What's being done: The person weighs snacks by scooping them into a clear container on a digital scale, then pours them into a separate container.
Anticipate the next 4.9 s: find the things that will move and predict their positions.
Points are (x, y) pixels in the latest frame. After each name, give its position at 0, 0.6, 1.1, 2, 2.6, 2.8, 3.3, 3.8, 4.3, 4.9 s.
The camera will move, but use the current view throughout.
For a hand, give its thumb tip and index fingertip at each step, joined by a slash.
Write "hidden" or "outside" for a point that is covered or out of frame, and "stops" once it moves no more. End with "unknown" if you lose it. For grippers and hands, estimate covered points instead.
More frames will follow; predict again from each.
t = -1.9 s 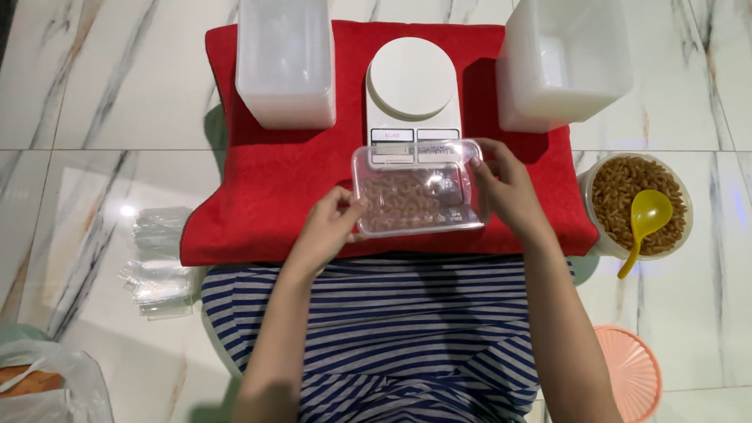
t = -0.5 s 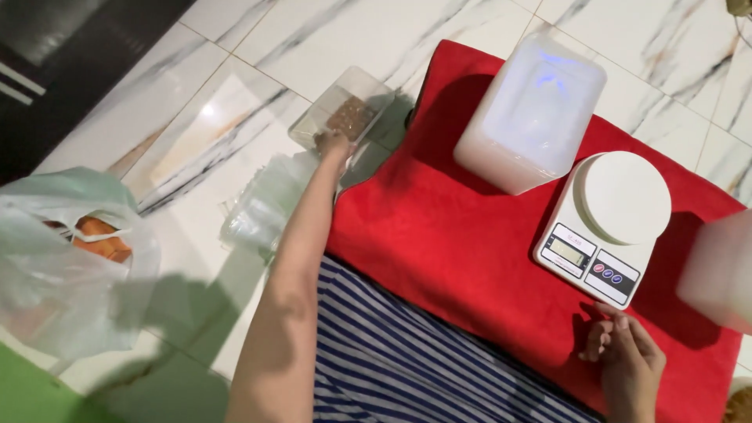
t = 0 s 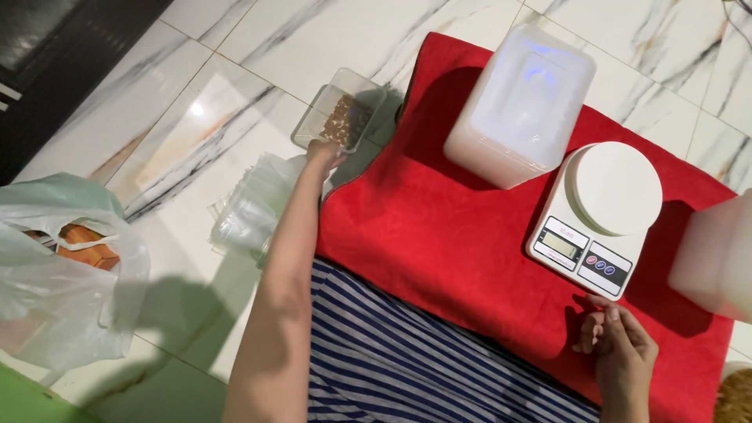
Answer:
clear plastic container: outside outside outside outside (658, 186) stops
left hand: (339, 141)/(335, 141) (424, 184)/(425, 178) (470, 239)/(468, 226) (473, 240)/(471, 226) (471, 239)/(469, 229) (470, 239)/(469, 229) (474, 241)/(473, 229) (465, 239)/(469, 229) stops
right hand: (608, 309)/(592, 298) (692, 321)/(689, 309) outside outside (661, 230)/(674, 220) outside outside outside outside outside

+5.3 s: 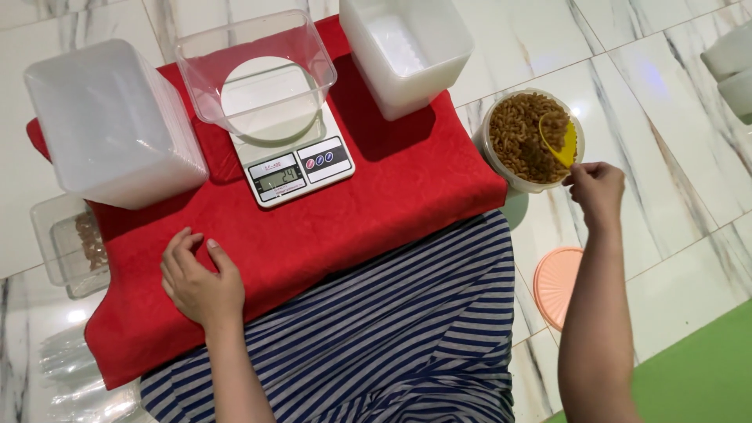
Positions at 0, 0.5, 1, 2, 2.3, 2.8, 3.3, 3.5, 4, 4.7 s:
yellow plastic scoop spoon: (562, 142) (497, 91) (294, 67) (328, 46) (379, 62) (572, 128) (546, 154) (549, 155) (552, 127) (292, 58)
right hand: (576, 169)/(570, 175) (552, 113)/(553, 121) (356, 74)/(359, 92) (398, 78)/(398, 83) (439, 98)/(443, 109) (590, 159)/(591, 151) (557, 183)/(562, 185) (556, 185)/(546, 182) (578, 156)/(572, 154) (366, 70)/(348, 77)

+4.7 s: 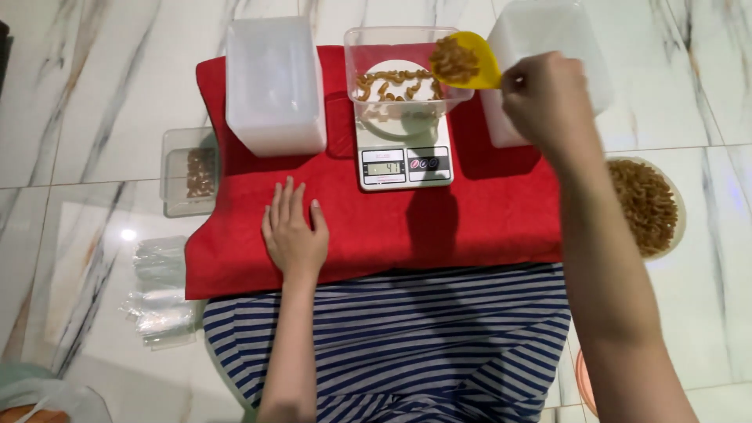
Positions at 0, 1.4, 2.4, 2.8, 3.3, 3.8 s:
clear plastic container: (405, 73) (405, 73) (405, 73) (405, 73) (408, 73) (431, 172)
yellow plastic scoop spoon: (470, 63) (523, 51) (659, 211) (644, 216) (638, 226) (638, 226)
right hand: (516, 91)/(494, 93) (564, 92)/(557, 81) (654, 240)/(655, 234) (628, 224)/(642, 221) (446, 118)/(442, 92) (478, 208)/(464, 211)

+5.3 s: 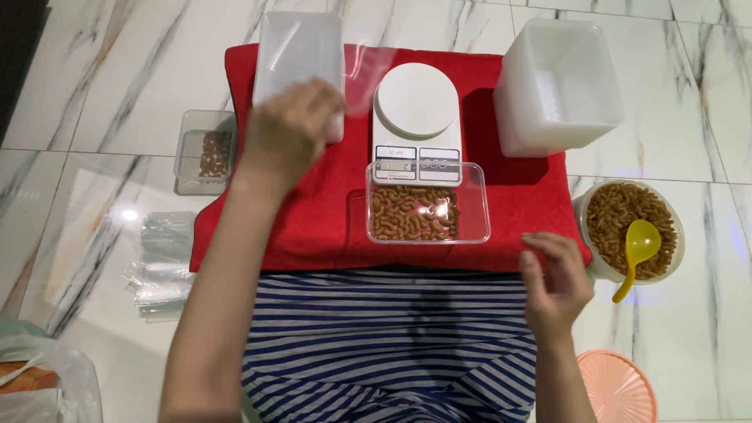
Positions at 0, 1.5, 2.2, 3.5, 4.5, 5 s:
clear plastic container: (425, 203) (428, 207) (427, 205) (194, 126) (190, 133) (190, 133)
clear plastic lid: (335, 78) (429, 200) (428, 199) (190, 119) (188, 128) (188, 128)
left hand: (317, 105)/(334, 108) (375, 193)/(372, 206) (373, 185)/(373, 209) (174, 152)/(196, 160) (318, 155)/(302, 142) (331, 166)/(326, 162)
right hand: (526, 251)/(526, 240) (486, 183)/(485, 192) (483, 185)/(482, 192) (478, 198)/(466, 209) (529, 123)/(548, 106) (537, 116)/(543, 118)

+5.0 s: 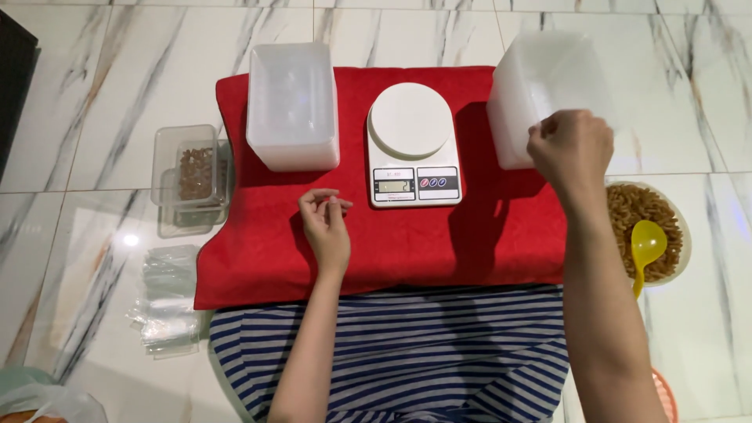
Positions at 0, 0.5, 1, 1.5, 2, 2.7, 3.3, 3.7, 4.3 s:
clear plastic container: (559, 88) (532, 56) (426, 100) (422, 102) stops
yellow plastic scoop spoon: (646, 248) (646, 248) (646, 248) (646, 248) (652, 250) (704, 239) (648, 243) (678, 237) (571, 112)
right hand: (536, 134)/(543, 135) (552, 81)/(548, 70) (460, 128)/(454, 131) (467, 135)/(466, 113) (655, 257)/(661, 267) (703, 271)/(721, 274) (659, 268)/(657, 277) (698, 270)/(692, 283) (632, 142)/(635, 151)

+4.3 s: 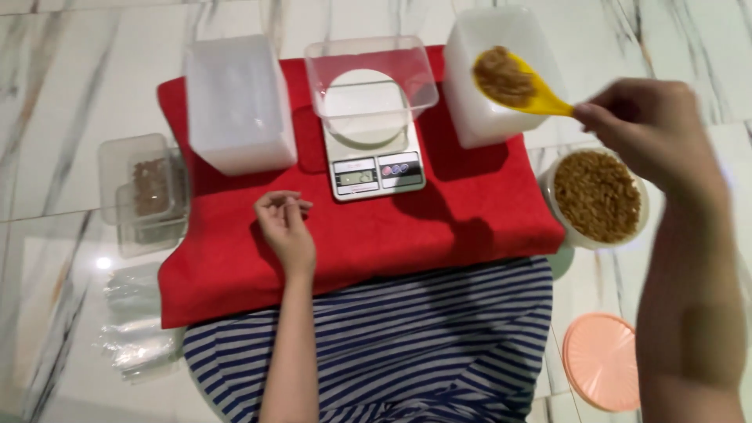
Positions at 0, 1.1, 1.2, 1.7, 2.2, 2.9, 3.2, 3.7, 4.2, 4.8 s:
yellow plastic scoop spoon: (518, 85) (480, 51) (490, 55) (638, 116) (621, 212) (626, 204) (616, 171) (445, 65) (422, 55) (424, 52)
right hand: (578, 110)/(582, 118) (525, 92)/(525, 104) (533, 95)/(533, 109) (665, 157)/(665, 161) (632, 236)/(634, 241) (640, 229)/(639, 231) (656, 206)/(653, 208) (495, 81)/(492, 83) (475, 69)/(472, 86) (469, 67)/(469, 81)

